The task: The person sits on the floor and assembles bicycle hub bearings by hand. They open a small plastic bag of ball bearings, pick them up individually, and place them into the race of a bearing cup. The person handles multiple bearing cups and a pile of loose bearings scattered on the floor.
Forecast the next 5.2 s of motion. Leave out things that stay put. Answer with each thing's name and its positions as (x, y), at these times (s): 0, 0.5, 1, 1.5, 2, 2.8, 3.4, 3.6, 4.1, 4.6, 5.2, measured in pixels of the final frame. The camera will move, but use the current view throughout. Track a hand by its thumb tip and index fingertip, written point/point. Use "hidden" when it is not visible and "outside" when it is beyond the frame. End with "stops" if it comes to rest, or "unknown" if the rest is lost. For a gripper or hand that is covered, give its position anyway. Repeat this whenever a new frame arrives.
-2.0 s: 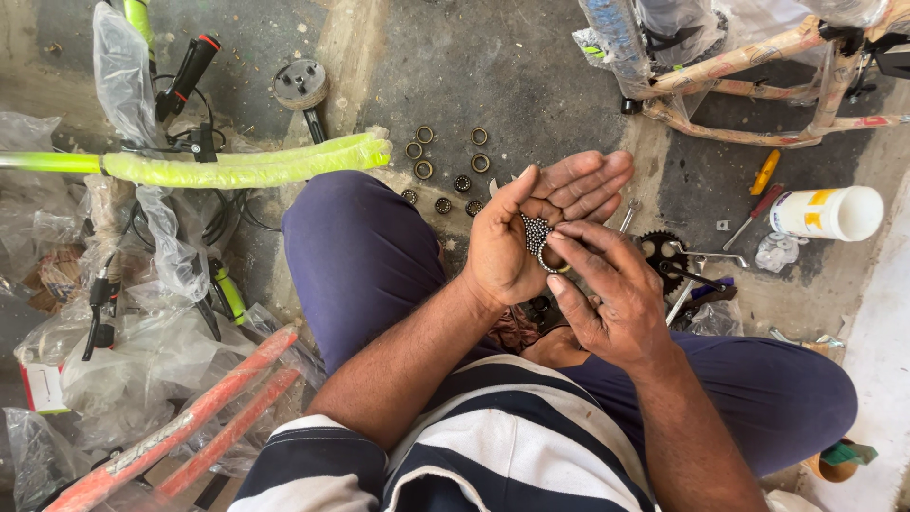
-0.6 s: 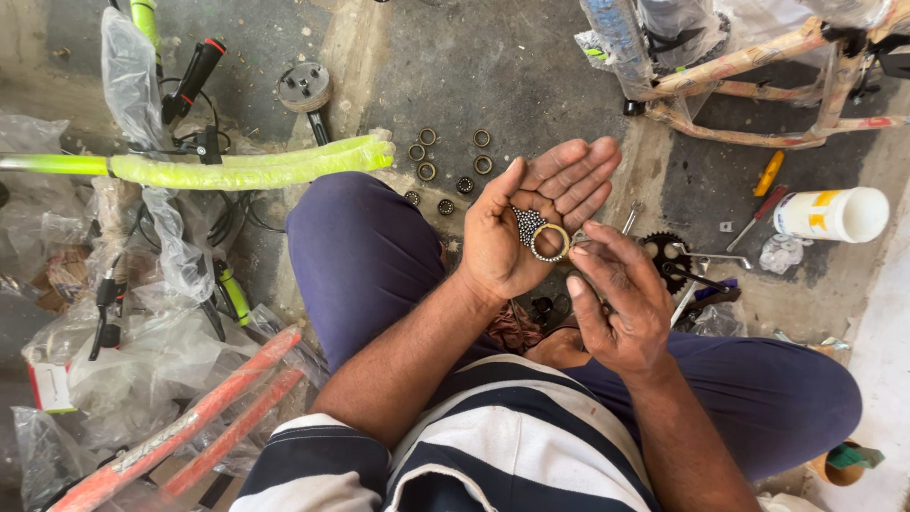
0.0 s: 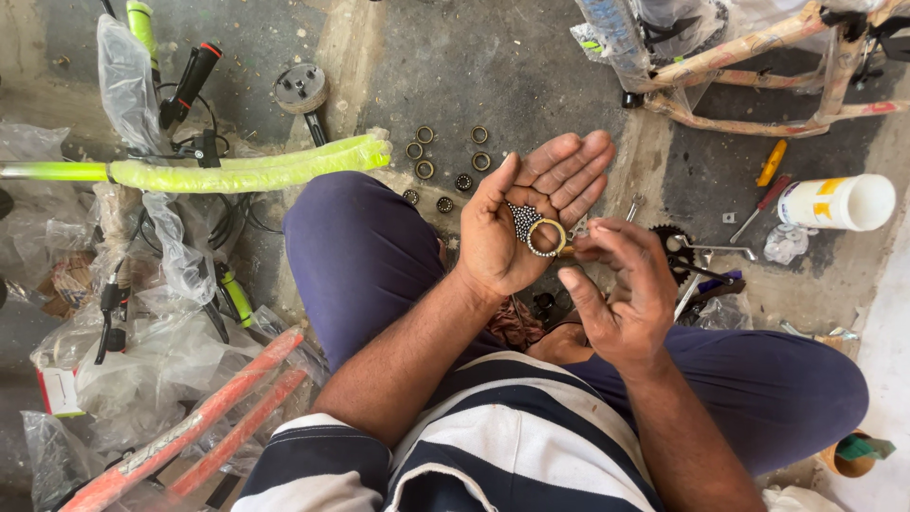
brass-coloured bearing cup ring: (546, 238) (549, 235) (564, 218) (658, 229) (592, 243) (568, 250) stops
handful of small steel ball bearings: (523, 219) (525, 217) (525, 219) (565, 228) (549, 225) stops
left hand: (508, 154)/(572, 146) (511, 154)/(575, 145) (508, 150)/(578, 131) (549, 151)/(615, 156) (535, 157)/(605, 158) (532, 163)/(605, 165) (535, 163)/(607, 165) (534, 163)/(605, 165) (530, 166)/(599, 165) stops
right hand: (562, 275)/(591, 228) (541, 265)/(583, 190) (553, 246)/(606, 180) (644, 254)/(711, 194) (589, 272)/(634, 208) (564, 272)/(567, 246) (562, 274)/(560, 245) (563, 273)/(563, 241) (555, 279)/(572, 227) (556, 287)/(570, 239) (553, 279)/(591, 216)

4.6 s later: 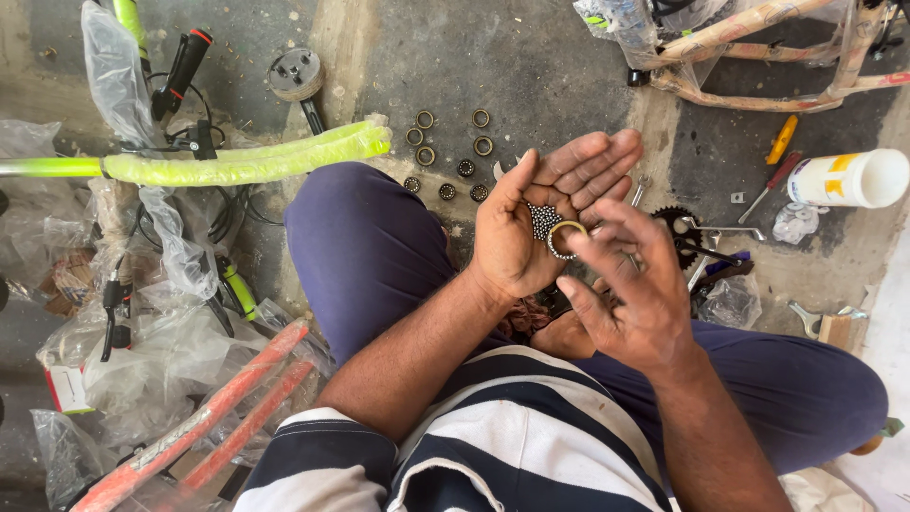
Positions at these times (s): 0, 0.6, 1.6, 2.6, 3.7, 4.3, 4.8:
right hand: (560, 283)/(575, 233) (557, 275)/(598, 208) (565, 262)/(604, 204) (561, 266)/(558, 236) (567, 263)/(620, 197) (560, 270)/(566, 238) (559, 269)/(562, 238)

